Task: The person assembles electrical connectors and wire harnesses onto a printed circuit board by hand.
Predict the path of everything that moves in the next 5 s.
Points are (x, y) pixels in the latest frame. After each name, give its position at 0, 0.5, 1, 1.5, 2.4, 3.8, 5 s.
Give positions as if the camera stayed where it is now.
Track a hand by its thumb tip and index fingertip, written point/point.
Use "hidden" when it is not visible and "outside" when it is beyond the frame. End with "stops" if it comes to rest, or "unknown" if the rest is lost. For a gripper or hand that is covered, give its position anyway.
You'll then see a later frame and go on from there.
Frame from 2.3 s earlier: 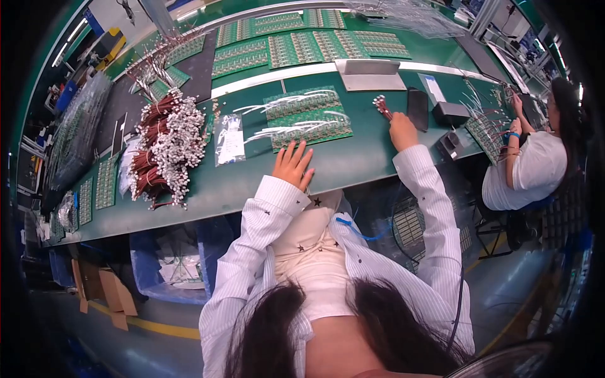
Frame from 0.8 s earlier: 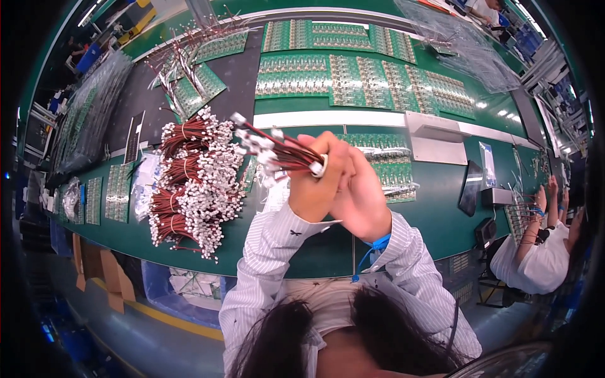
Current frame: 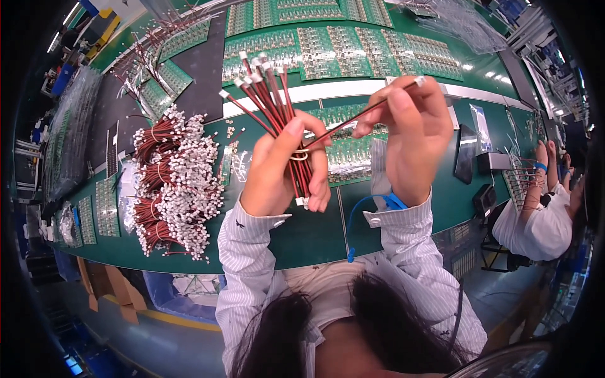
banded bundle of red-black wires: (286, 137) (233, 149) (232, 161) (229, 157) (234, 149) (168, 145) (246, 126)
red-black wire with white connector: (359, 115) (336, 166) (354, 186) (346, 184) (351, 142) (327, 116) (317, 117)
left hand: (292, 118)/(325, 140) (237, 141)/(275, 141) (239, 161)/(263, 160) (262, 153)/(262, 157) (267, 130)/(269, 127) (167, 117)/(202, 101) (254, 103)/(286, 114)
right hand: (391, 95)/(387, 94) (341, 171)/(338, 151) (340, 172)/(327, 162) (330, 187)/(323, 169) (341, 149)/(328, 136) (320, 133)/(321, 129) (307, 147)/(310, 144)

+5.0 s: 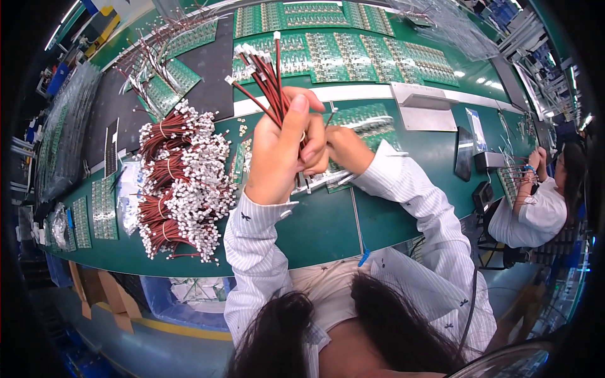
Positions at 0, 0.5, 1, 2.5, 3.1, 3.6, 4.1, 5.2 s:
banded bundle of red-black wires: (284, 115) (321, 122) (308, 121) (222, 117) (222, 117) (226, 114) (236, 110) (343, 136)
red-black wire with white connector: (330, 117) hidden hidden (315, 128) stops
red-black wire with white connector: hidden (336, 97) (414, 94) (328, 124) (329, 120) (325, 125) (324, 136) hidden
left hand: (295, 94)/(323, 107) (327, 114)/(342, 143) (306, 99)/(324, 132) (218, 91)/(252, 84) (221, 90)/(252, 83) (224, 89)/(255, 84) (240, 87)/(270, 88) (347, 121)/(355, 155)
right hand: (318, 147)/(320, 144) (353, 105)/(352, 119) (473, 83)/(436, 76) (326, 140)/(327, 137) (325, 139)/(325, 137) (324, 141)/(326, 137) (324, 146)/(327, 142) (384, 95)/(386, 84)

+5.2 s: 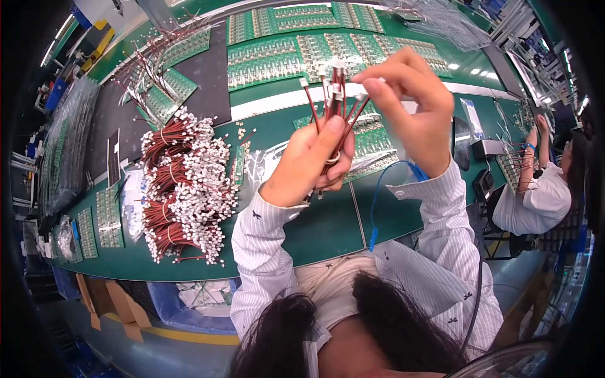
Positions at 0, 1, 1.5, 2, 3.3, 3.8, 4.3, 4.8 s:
banded bundle of red-black wires: (334, 130) (257, 114) (253, 112) (245, 116) (236, 112) (230, 114) (197, 124) (253, 114)
red-black wire with white connector: (352, 123) (325, 149) (308, 130) (341, 147) (334, 129) (339, 123) (324, 132) (327, 132)
left hand: (336, 115)/(348, 148) (233, 94)/(279, 103) (237, 89)/(273, 106) (251, 87)/(261, 114) (231, 89)/(251, 114) (222, 89)/(240, 112) (180, 101)/(201, 119) (236, 92)/(270, 115)
right hand: (369, 88)/(370, 77) (354, 156)/(350, 151) (358, 137)/(359, 128) (345, 152)/(347, 148) (331, 141)/(330, 137) (332, 141)/(332, 139) (334, 143)/(332, 138) (334, 142)/(335, 132)

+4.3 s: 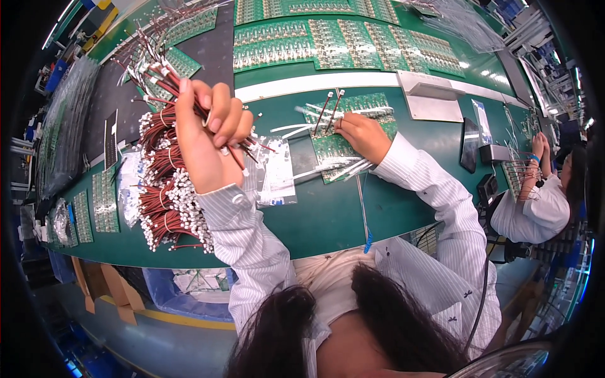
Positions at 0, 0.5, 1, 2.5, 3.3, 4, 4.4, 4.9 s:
banded bundle of red-black wires: (200, 108) (264, 101) (345, 113) (280, 103) (242, 97) (395, 305) (396, 331) (386, 340)
red-black wire with white connector: (333, 121) (337, 121) hidden (346, 118) stops
red-black wire with white connector: hidden hidden (369, 126) (340, 134) (323, 120) (258, 143) (239, 142) (247, 155)
left hand: (183, 82)/(205, 103) (247, 75)/(283, 103) (352, 105)/(365, 134) (305, 95)/(309, 111) (260, 80)/(270, 92) (348, 327)/(381, 322) (369, 371)/(392, 360) (369, 375)/(388, 367)
right hand: (342, 134)/(340, 128) (344, 133)/(345, 123) (364, 136)/(368, 123) (388, 149)/(384, 141) (368, 146)/(367, 139) (295, 165)/(289, 161) (271, 150)/(266, 144) (277, 156)/(276, 149)

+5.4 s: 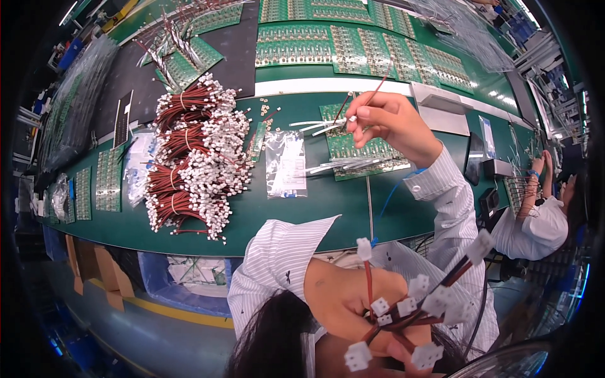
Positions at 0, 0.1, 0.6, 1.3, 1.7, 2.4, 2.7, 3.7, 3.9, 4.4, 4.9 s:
banded bundle of red-black wires: (402, 317) (399, 300) (343, 103) (301, 92) (295, 94) (254, 81) (255, 79) (382, 109) (376, 118) (366, 110) (371, 123)
red-black wire with white connector: (372, 96) (389, 92) (430, 91) (384, 89) (363, 103) (374, 112) (368, 114) hidden hidden hidden hidden
left hand: (388, 357)/(406, 361) (403, 335)/(420, 347) (374, 104)/(369, 104) (341, 87)/(336, 91) (331, 87)/(328, 88) (275, 59)/(300, 61) (271, 58)/(304, 64) (374, 98)/(390, 110) (387, 116)/(387, 108) (374, 113)/(375, 123) (376, 113)/(384, 135)
right hand: (361, 112)/(349, 116) (372, 111)/(359, 112) (392, 105)/(382, 100) (440, 89)/(428, 85) (404, 120)/(404, 113) (360, 129)/(361, 127) (360, 131)/(360, 127) (379, 143)/(384, 132) (382, 140)/(383, 132) (426, 108)/(425, 100) (435, 88)/(427, 85)

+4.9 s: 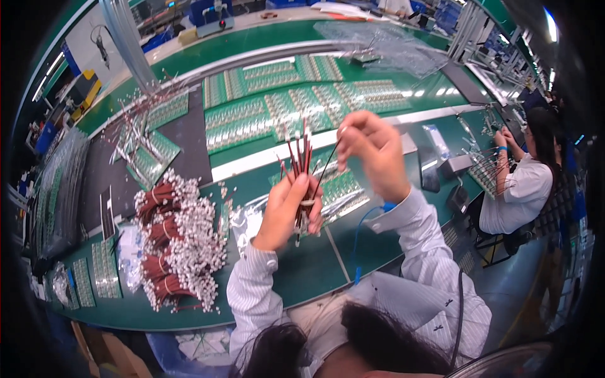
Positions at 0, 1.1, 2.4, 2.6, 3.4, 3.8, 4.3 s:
banded bundle of red-black wires: (302, 184) (300, 183) (260, 172) (296, 180) (301, 187) (275, 176) (255, 176)
red-black wire with white connector: (325, 168) (324, 173) (315, 167) (314, 166) (336, 162) (331, 150) (318, 157)
left hand: (302, 175)/(317, 190) (297, 167)/(308, 191) (255, 168)/(274, 181) (291, 169)/(303, 189) (292, 172)/(309, 196) (274, 165)/(294, 175) (275, 163)/(278, 165)
right hand: (344, 134)/(338, 133) (346, 116)/(334, 137) (306, 186)/(306, 174) (314, 157)/(313, 146) (360, 126)/(373, 110) (382, 120)/(377, 105) (372, 139)/(364, 131)

